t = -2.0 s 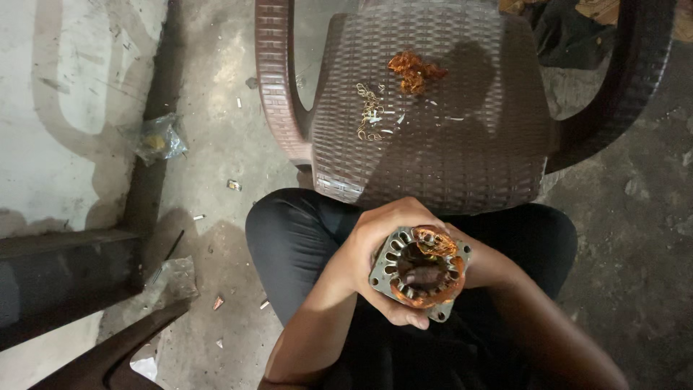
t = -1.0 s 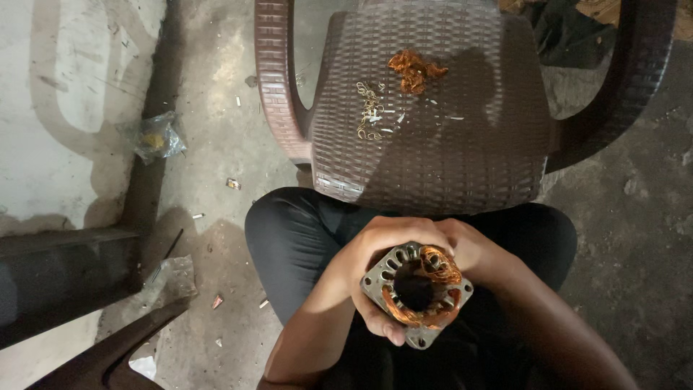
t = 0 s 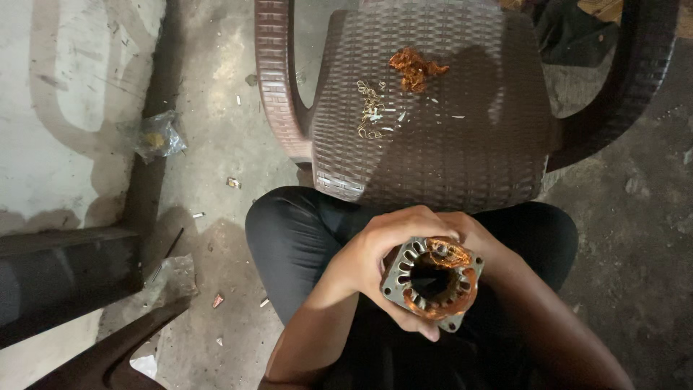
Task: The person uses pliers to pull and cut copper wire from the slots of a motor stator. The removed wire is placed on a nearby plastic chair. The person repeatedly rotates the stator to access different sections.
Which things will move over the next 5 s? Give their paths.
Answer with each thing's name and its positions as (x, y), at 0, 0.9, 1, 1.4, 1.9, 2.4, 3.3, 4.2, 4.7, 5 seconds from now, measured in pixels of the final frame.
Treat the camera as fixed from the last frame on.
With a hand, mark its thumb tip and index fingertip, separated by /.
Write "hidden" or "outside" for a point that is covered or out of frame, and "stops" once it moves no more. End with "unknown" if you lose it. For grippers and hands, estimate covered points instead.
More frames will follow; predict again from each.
motor stator with copper windings: (432, 282) (427, 241) (426, 241) (434, 240) (427, 233) (440, 233) (432, 238) (438, 235) stops
left hand: (423, 331)/(445, 241) (446, 293)/(420, 197) (447, 295)/(420, 198) (456, 290)/(425, 196) (456, 282)/(415, 189) (463, 282)/(430, 194) (450, 287)/(432, 198) (465, 286)/(429, 194) (465, 281)/(426, 192) (457, 275)/(426, 187)
right hand: (421, 251)/(417, 242) (419, 279)/(407, 243) (420, 277)/(411, 237) (413, 252)/(409, 218) (425, 252)/(420, 221) (429, 241)/(414, 218) (419, 245)/(424, 227) (419, 264)/(419, 249) (423, 264)/(424, 248) (415, 259)/(419, 243)

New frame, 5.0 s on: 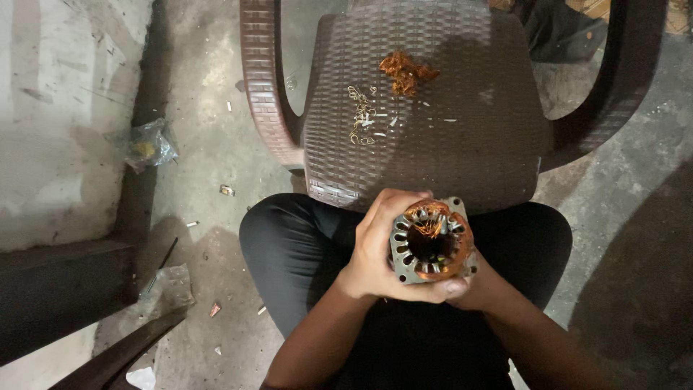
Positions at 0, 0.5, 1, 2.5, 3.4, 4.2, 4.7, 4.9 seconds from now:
motor stator with copper windings: (431, 242) (428, 252) (422, 259) (431, 253) (437, 251) (435, 251) (420, 242) (422, 248)
needle-nose pliers with yellow-black handles: hidden hidden hidden (541, 238) (524, 208) (527, 200) (556, 218) (553, 212)
left hand: (455, 283)/(421, 196) (451, 301)/(426, 211) (441, 308)/(431, 224) (454, 301)/(427, 211) (464, 296)/(435, 211) (460, 296)/(432, 211) (450, 289)/(410, 200) (448, 299)/(413, 209)
right hand: (412, 264)/(417, 248) (413, 267)/(418, 248) (421, 272)/(424, 256) (532, 250)/(533, 199) (545, 214)/(513, 176) (543, 186)/(534, 161) (552, 227)/(557, 168) (553, 220)/(561, 164)

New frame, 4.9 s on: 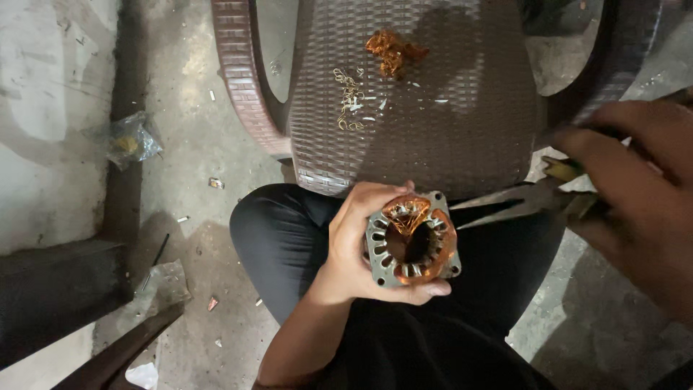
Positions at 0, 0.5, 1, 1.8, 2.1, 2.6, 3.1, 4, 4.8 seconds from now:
motor stator with copper windings: (413, 239) (422, 282) (423, 279) (419, 279) (427, 265) (441, 252) (423, 240) (417, 246) (432, 244)
needle-nose pliers with yellow-black handles: (549, 196) (538, 229) (539, 226) (538, 235) (561, 217) (544, 264) (544, 273) (520, 230) (526, 227)
left hand: (440, 290)/(402, 198) (444, 334)/(414, 237) (449, 322)/(416, 233) (438, 342)/(422, 226) (452, 322)/(423, 219) (462, 294)/(433, 214) (452, 286)/(410, 200) (443, 295)/(410, 202) (452, 293)/(427, 203)
right hand: (549, 204)/(558, 145) (534, 248)/(547, 190) (544, 239)/(559, 186) (541, 235)/(556, 198) (555, 235)/(560, 174) (522, 298)/(560, 287) (536, 307)/(538, 297) (529, 262)/(509, 220) (563, 248)/(547, 191)

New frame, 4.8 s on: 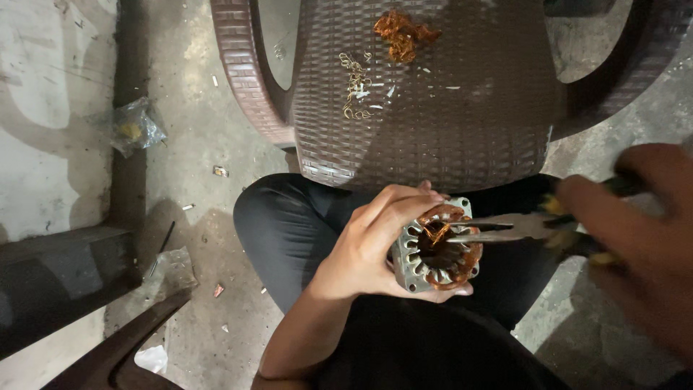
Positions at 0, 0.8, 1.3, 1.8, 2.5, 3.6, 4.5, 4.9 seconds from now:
motor stator with copper windings: (439, 245) (443, 247) (431, 247) (426, 272) (428, 271) (415, 244) (423, 231) (431, 233)
needle-nose pliers with yellow-black handles: (538, 225) (502, 220) (486, 216) (484, 235) (475, 253) (513, 222) hidden hidden
left hand: (459, 295)/(435, 202) (464, 293)/(444, 206) (449, 292)/(437, 204) (429, 322)/(442, 224) (429, 322)/(453, 232) (443, 297)/(405, 195) (468, 286)/(394, 189) (472, 280)/(400, 195)
right hand: (578, 248)/(563, 188) (544, 233)/(541, 181) (524, 245)/(531, 184) (532, 218)/(524, 185) (522, 226)/(515, 207) (533, 254)/(528, 245) (415, 224)/(412, 194) (413, 242)/(430, 208)

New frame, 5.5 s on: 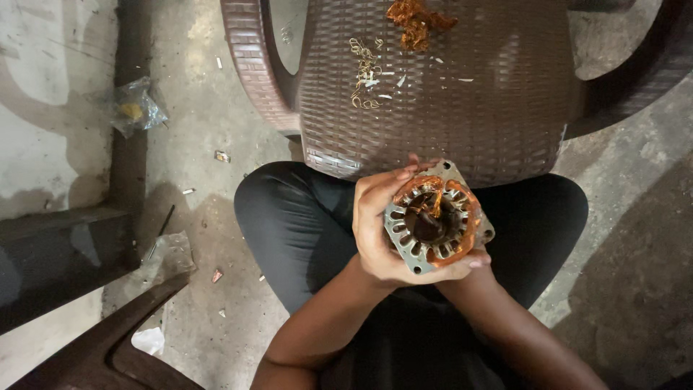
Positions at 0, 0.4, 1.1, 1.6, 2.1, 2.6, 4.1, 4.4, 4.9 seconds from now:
motor stator with copper windings: (437, 218) (438, 219) (446, 283) (444, 236) (437, 217) (439, 208) (443, 253) (440, 265) (442, 265)
left hand: (484, 266)/(404, 175) (482, 268)/(405, 178) (454, 349)/(450, 217) (468, 293)/(432, 190) (468, 269)/(416, 173) (476, 257)/(408, 166) (453, 313)/(451, 197) (438, 322)/(455, 208) (434, 322)/(460, 216)
right hand: (405, 213)/(415, 171) (407, 224)/(423, 171) (511, 270)/(413, 221) (479, 187)/(410, 176) (403, 215)/(413, 174) (398, 213)/(409, 171) (445, 189)/(447, 191) (450, 192)/(447, 191) (450, 193)/(449, 191)

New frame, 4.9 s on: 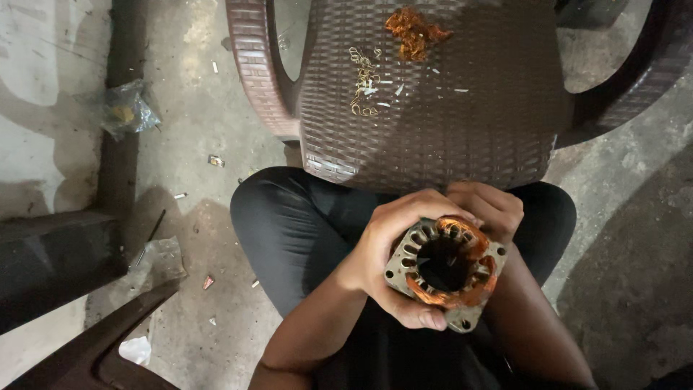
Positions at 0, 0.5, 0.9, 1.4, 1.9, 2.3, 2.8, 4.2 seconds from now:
motor stator with copper windings: (446, 270) (442, 254) (425, 234) (433, 237) (443, 243) (448, 245) (444, 248) (441, 243)
needle-nose pliers with yellow-black handles: hidden hidden (422, 243) (575, 208) (534, 212) (540, 214) (536, 213) (535, 203)
left hand: (438, 326)/(463, 223) (449, 318)/(452, 203) (436, 302)/(412, 182) (450, 298)/(422, 172) (456, 305)/(440, 178) (462, 300)/(451, 186) (458, 304)/(447, 192) (457, 303)/(439, 188)
right hand: (449, 200)/(447, 198) (439, 199)/(435, 195) (421, 254)/(405, 253) (552, 235)/(575, 175) (561, 232)/(557, 173) (575, 214)/(561, 173) (557, 213)/(569, 192) (551, 222)/(554, 170)

